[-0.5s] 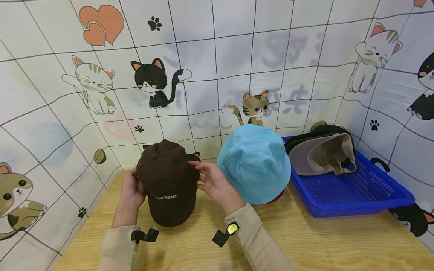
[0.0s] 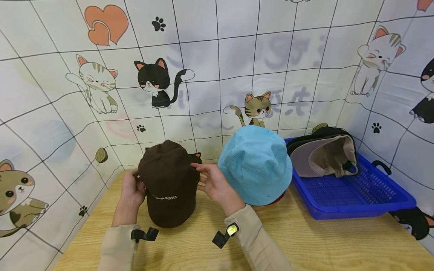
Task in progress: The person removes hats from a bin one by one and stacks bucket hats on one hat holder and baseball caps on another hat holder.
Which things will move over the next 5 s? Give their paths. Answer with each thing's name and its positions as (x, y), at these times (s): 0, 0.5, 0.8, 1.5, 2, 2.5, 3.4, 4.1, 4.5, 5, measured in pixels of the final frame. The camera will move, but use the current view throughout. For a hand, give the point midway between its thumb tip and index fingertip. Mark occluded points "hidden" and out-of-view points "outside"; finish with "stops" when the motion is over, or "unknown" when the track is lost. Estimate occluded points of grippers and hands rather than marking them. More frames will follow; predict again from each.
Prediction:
left hand: (145, 170) (144, 174) (142, 170) (137, 160) (142, 153) (162, 152) (229, 179) (254, 198) (260, 202) (264, 206)
right hand: (196, 166) (195, 168) (196, 166) (194, 163) (196, 155) (228, 147) (318, 135) (350, 133) (350, 136) (354, 136)

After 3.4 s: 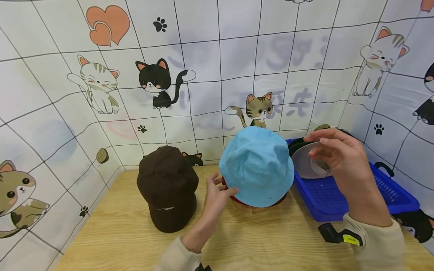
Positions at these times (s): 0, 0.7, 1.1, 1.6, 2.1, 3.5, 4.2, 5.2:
beige baseball cap: (309, 161) (309, 161) (309, 161) (309, 161) (309, 161) (309, 161) (326, 157) (322, 158)
black baseball cap: (298, 145) (298, 145) (298, 145) (298, 145) (298, 145) (298, 145) (298, 145) (321, 138)
left hand: (230, 180) (255, 200) (261, 204) (265, 207) (256, 206) (303, 208) (318, 197) (323, 196)
right hand: (320, 137) (352, 135) (353, 138) (356, 138) (352, 140) (332, 142) (346, 136) (341, 134)

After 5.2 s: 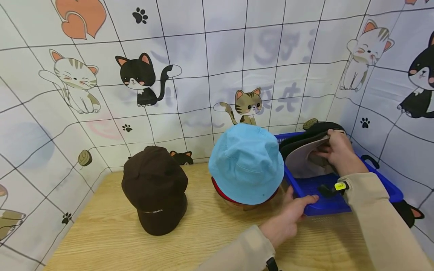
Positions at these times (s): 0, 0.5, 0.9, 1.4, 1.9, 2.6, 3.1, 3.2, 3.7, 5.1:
beige baseball cap: (311, 157) (340, 164) (337, 152) (331, 127) hidden hidden (229, 168) (214, 170) (186, 171) (153, 175)
black baseball cap: (311, 135) (310, 157) (323, 166) stops
left hand: (312, 191) (309, 191) (309, 193) (301, 199) (263, 189) (237, 184) (193, 167) (179, 161) (147, 159) (117, 145)
right hand: (329, 129) (342, 136) unknown

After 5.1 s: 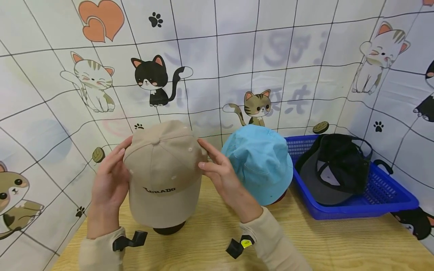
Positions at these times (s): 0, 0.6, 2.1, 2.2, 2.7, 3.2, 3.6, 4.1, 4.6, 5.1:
beige baseball cap: (164, 172) (160, 176) (157, 185) (157, 185) (157, 187) (157, 189) stops
left hand: (131, 143) (131, 147) (129, 155) (130, 155) (132, 157) stops
right hand: (202, 150) (194, 156) (188, 164) (189, 165) (189, 167) (189, 171) (189, 172) stops

